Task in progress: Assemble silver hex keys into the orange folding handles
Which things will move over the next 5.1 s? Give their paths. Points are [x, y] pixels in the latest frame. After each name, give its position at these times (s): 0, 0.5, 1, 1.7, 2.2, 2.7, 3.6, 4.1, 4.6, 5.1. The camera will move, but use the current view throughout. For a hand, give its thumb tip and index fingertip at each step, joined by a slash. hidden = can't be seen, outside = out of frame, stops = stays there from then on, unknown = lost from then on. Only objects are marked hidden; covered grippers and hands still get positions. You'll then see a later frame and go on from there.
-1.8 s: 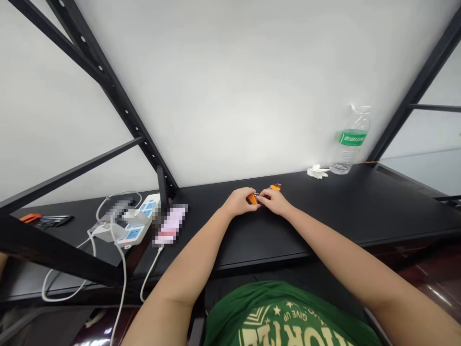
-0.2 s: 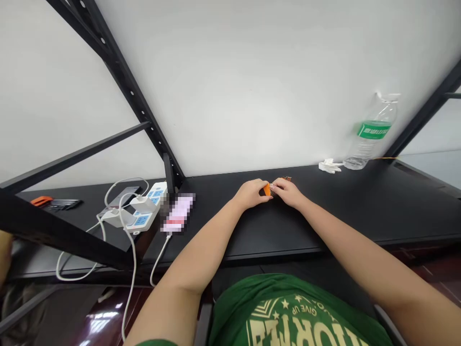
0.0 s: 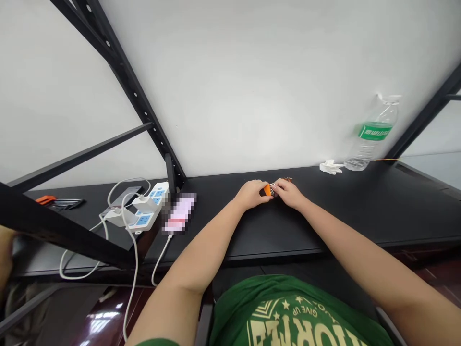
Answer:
orange hex key holder: [268, 190] [268, 192] [269, 189] [268, 186] [267, 186] [269, 186] [267, 187] [268, 188] [266, 191] [255, 190]
left hand: [272, 197]/[267, 192] [273, 198]/[268, 193] [274, 196]/[274, 187] [275, 192]/[272, 184] [272, 192]/[270, 186] [276, 193]/[272, 183] [272, 193]/[268, 189] [275, 194]/[270, 190] [272, 198]/[266, 195] [261, 196]/[255, 194]
right hand: [272, 186]/[276, 193] [270, 186]/[274, 195] [273, 183]/[275, 194] [273, 182]/[277, 190] [272, 188]/[278, 192] [275, 185]/[278, 191] [273, 184]/[275, 190] [273, 187]/[277, 191] [272, 188]/[272, 187] [282, 190]/[280, 188]

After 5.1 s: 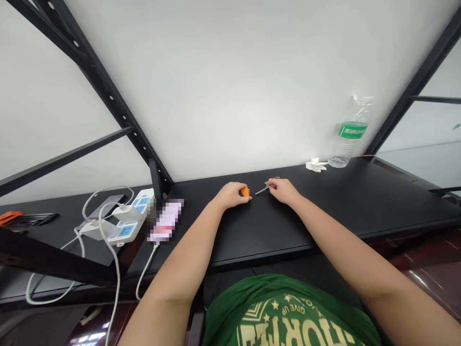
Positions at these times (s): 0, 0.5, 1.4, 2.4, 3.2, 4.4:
orange hex key holder: [245, 192] [255, 193] [245, 191] [248, 192] [249, 191] [245, 189]
left hand: [251, 198]/[245, 197] [261, 201]/[254, 199] [250, 198]/[245, 196] stops
right hand: [271, 191]/[269, 189] [261, 192]/[261, 191] [267, 196]/[266, 193] [266, 193]/[262, 192] [269, 195]/[263, 193] [271, 195]/[270, 192]

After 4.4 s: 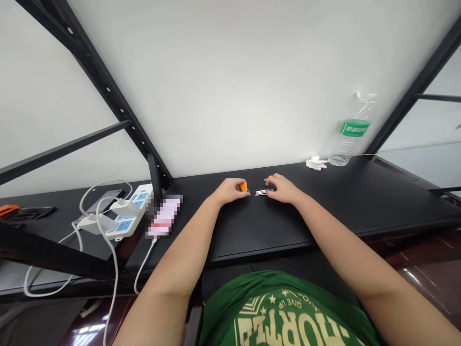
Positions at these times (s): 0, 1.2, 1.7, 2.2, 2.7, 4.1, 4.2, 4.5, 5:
orange hex key holder: [243, 185] [247, 188] [244, 186] [246, 186] [253, 187] [245, 185] [245, 184] [252, 186] [244, 184]
right hand: [269, 192]/[268, 189] [264, 192]/[265, 195] [267, 196]/[264, 189] [267, 192]/[264, 190] [259, 193]/[258, 195] [271, 196]/[268, 192] [271, 195]/[268, 191] [259, 192]/[257, 195] [273, 197]/[276, 199]

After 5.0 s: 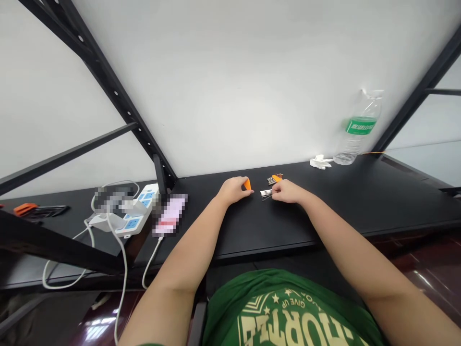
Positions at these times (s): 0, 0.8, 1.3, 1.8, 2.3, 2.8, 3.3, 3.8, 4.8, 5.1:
right hand: [276, 196]/[280, 199] [274, 197]/[271, 195] [272, 199]/[273, 201] [274, 200]/[270, 201] [271, 203]/[272, 204] [271, 203]/[268, 203] [268, 191]/[263, 192] [276, 196]/[270, 198] [276, 188]/[272, 188] [278, 187]/[276, 190]

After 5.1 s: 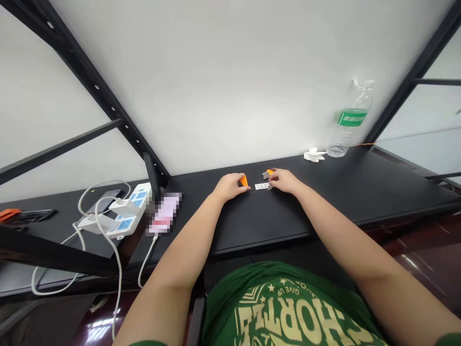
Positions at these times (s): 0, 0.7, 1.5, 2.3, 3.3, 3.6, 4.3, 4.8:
silver hex key: hidden [265, 170] [259, 177] [247, 174] hidden hidden hidden hidden
left hand: [250, 188]/[244, 185] [251, 188]/[248, 181] [258, 193]/[255, 188] [252, 185]/[248, 179] [254, 187]/[249, 184] [254, 190]/[251, 186] [256, 190]/[255, 181] [255, 190]/[254, 182]
right hand: [272, 182]/[271, 184] [273, 172]/[270, 171] [265, 177]/[258, 180] [272, 183]/[272, 185] [266, 176]/[262, 178] stops

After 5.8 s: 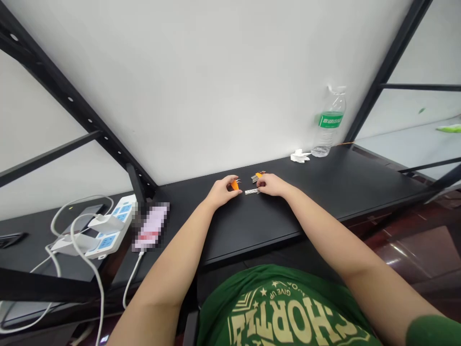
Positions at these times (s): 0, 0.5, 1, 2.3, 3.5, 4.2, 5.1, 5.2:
silver hex key: [252, 190] [256, 183] [246, 182] [240, 185] hidden hidden hidden hidden
silver hex key: hidden [252, 193] [252, 193] [254, 190] [246, 186] [245, 185] [240, 186] [240, 187]
right hand: [261, 188]/[260, 189] [263, 183]/[260, 181] [254, 181]/[250, 183] [262, 190]/[262, 191] [252, 184]/[249, 186] [250, 187]/[248, 189] [262, 191]/[261, 192] [263, 193]/[263, 192]

